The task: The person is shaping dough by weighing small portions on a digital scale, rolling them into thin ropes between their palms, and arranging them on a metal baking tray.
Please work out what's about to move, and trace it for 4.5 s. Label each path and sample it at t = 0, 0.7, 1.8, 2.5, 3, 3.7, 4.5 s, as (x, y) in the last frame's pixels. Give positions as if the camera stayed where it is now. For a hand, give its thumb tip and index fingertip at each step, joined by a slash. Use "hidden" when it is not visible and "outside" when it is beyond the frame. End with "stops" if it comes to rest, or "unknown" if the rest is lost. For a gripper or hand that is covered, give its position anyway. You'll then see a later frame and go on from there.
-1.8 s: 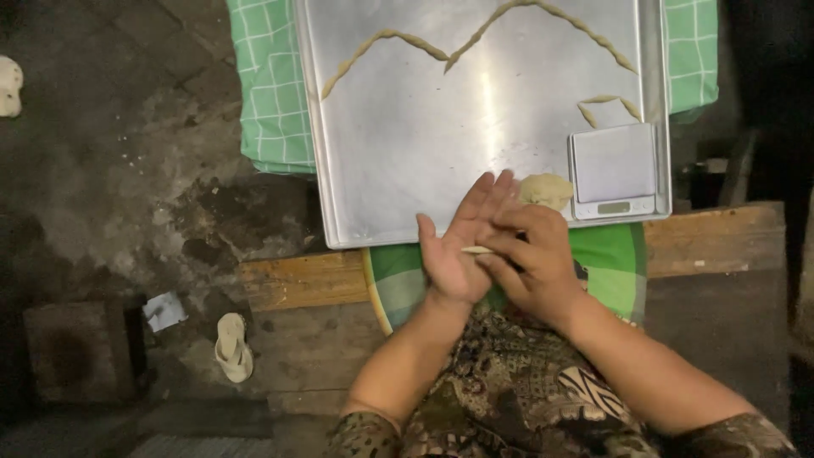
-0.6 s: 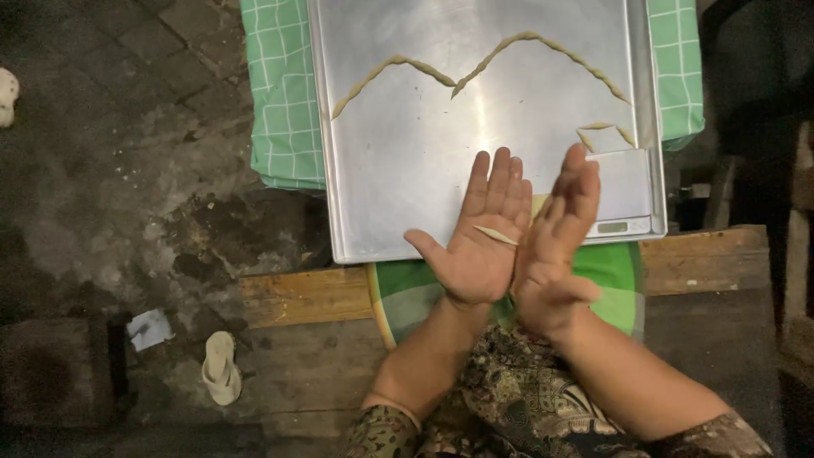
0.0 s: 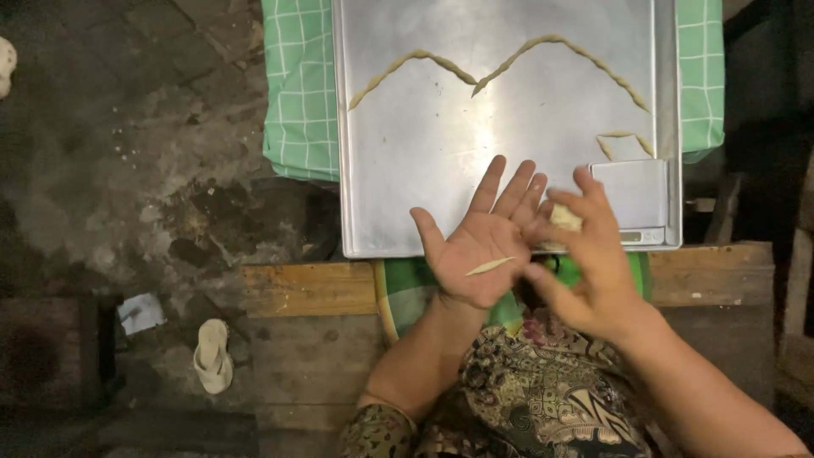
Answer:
small tapered dough rope: (490, 266) hidden (502, 282) (565, 227) (585, 148) (589, 136) (591, 136)
left hand: (414, 209)/(499, 158) (445, 261)/(492, 186) (459, 209)/(540, 197) (573, 232)/(571, 225) (593, 134)/(582, 141) (575, 133)/(574, 128) (583, 144)/(587, 142)
right hand: (535, 268)/(538, 215) (521, 213)/(549, 138) (511, 292)/(509, 269) (568, 239)/(580, 233) (649, 205)/(654, 205) (678, 199)/(682, 198) (676, 196)/(679, 197)

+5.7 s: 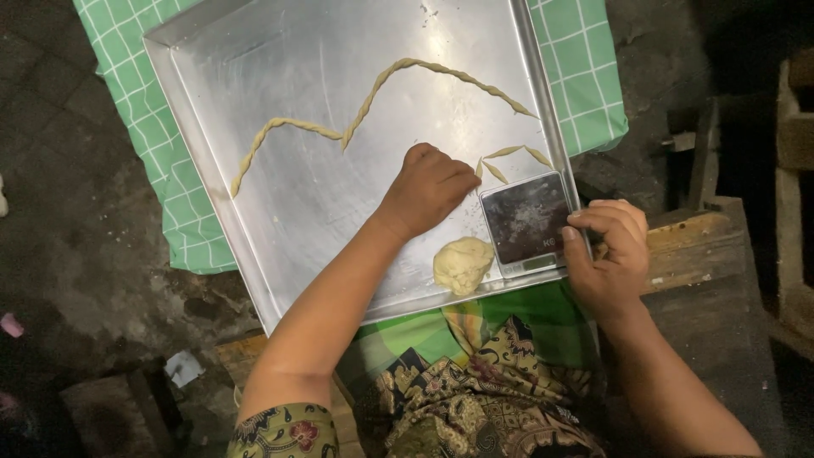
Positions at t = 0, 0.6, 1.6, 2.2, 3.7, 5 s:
large lump of dough: (463, 265) (463, 265) (463, 265) (463, 265) (436, 270) hidden
left hand: (476, 184)/(473, 182) (481, 187)/(477, 184) (401, 271)/(408, 262) (394, 344)/(400, 336) (420, 342)/(424, 321) (421, 340)/(428, 324)
right hand: (567, 224)/(569, 221) (562, 221)/(568, 216) (560, 227)/(579, 206) (476, 292)/(493, 260) (440, 271)/(436, 255) (441, 293)/(432, 270)

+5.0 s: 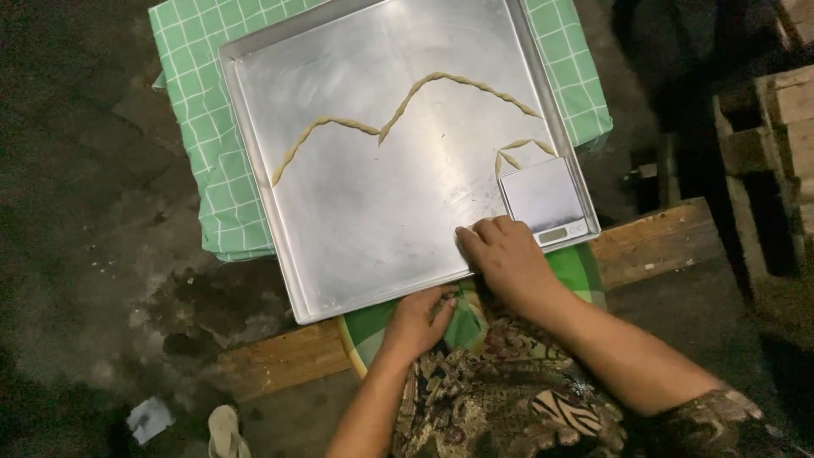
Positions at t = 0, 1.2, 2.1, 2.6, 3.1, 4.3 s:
right hand: (469, 255)/(461, 235) (479, 255)/(482, 252) (497, 251)/(493, 242) (492, 260)/(493, 251) (501, 254)/(486, 242) (448, 256)/(456, 241)

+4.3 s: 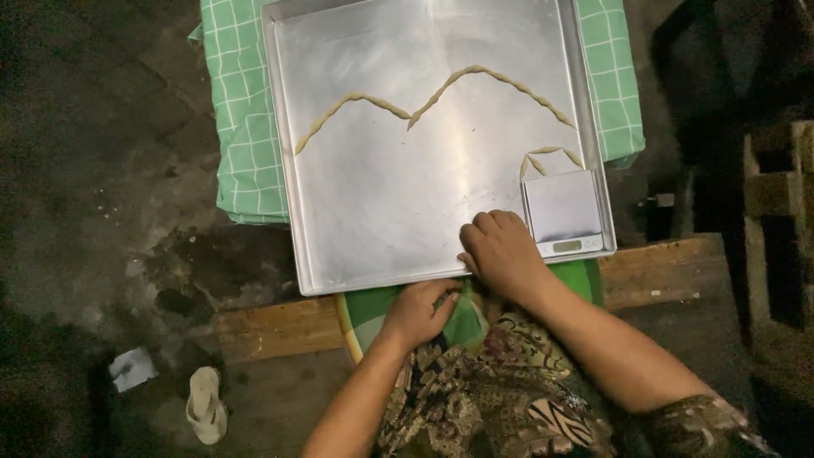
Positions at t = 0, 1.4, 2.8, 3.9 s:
large lump of dough: hidden hidden (399, 272) (451, 303)
left hand: (456, 294)/(460, 283) (450, 295)/(449, 266) (401, 258)/(414, 230) (443, 301)/(464, 251)
right hand: (461, 253)/(470, 239) (483, 246)/(473, 228) (423, 345)/(403, 234) (461, 329)/(489, 228)

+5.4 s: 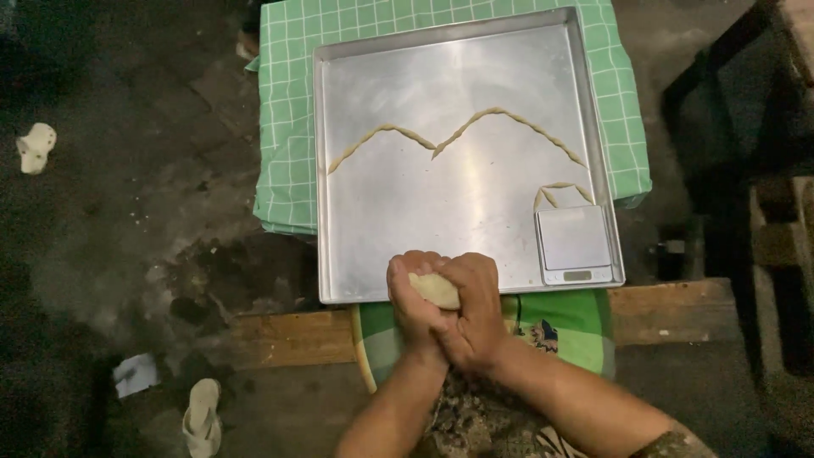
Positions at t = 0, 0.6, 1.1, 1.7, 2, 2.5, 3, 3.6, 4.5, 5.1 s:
large lump of dough: (434, 290) (448, 343) (459, 302) (499, 271) (474, 310) (455, 312) (456, 341) (477, 239) (482, 253) (486, 263)
left hand: (404, 264)/(428, 277) (425, 281)/(457, 250) (431, 292)/(459, 256) (500, 327)/(457, 243) (495, 330)/(487, 274) (447, 308)/(445, 323) (415, 312)/(426, 246) (407, 251)/(421, 233) (512, 266)/(498, 251) (505, 274)/(491, 238)
right hand: (442, 314)/(437, 273) (435, 370)/(432, 290) (453, 319)/(452, 286) (503, 259)/(500, 245) (489, 274)/(460, 277) (505, 309)/(458, 267) (441, 369)/(434, 309) (458, 235)/(468, 223) (590, 192)/(598, 185) (541, 205)/(535, 199)

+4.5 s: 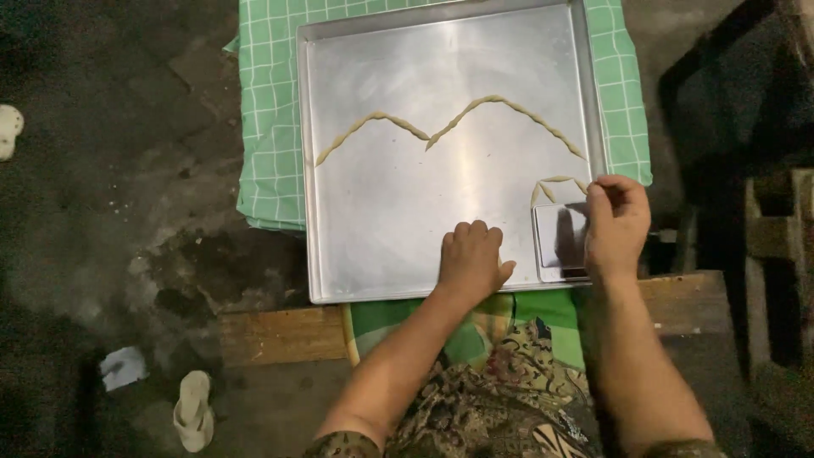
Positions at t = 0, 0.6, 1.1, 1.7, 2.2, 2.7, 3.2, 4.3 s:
small tapered dough rope: (535, 192) hidden hidden (406, 197) hidden hidden hidden (321, 234)
left hand: (508, 264)/(494, 247) (502, 274)/(488, 236) (486, 270)/(480, 247) (493, 282)/(489, 260) (480, 302)/(472, 278) (471, 296)/(472, 275) (479, 299)/(475, 283) (484, 302)/(486, 279)
right hand: (591, 189)/(600, 182) (540, 200)/(533, 193) (535, 205)/(535, 197) (420, 194)/(418, 194) (339, 205)/(343, 209) (330, 210)/(334, 216) (327, 229)/(335, 231) (515, 130)/(510, 126)

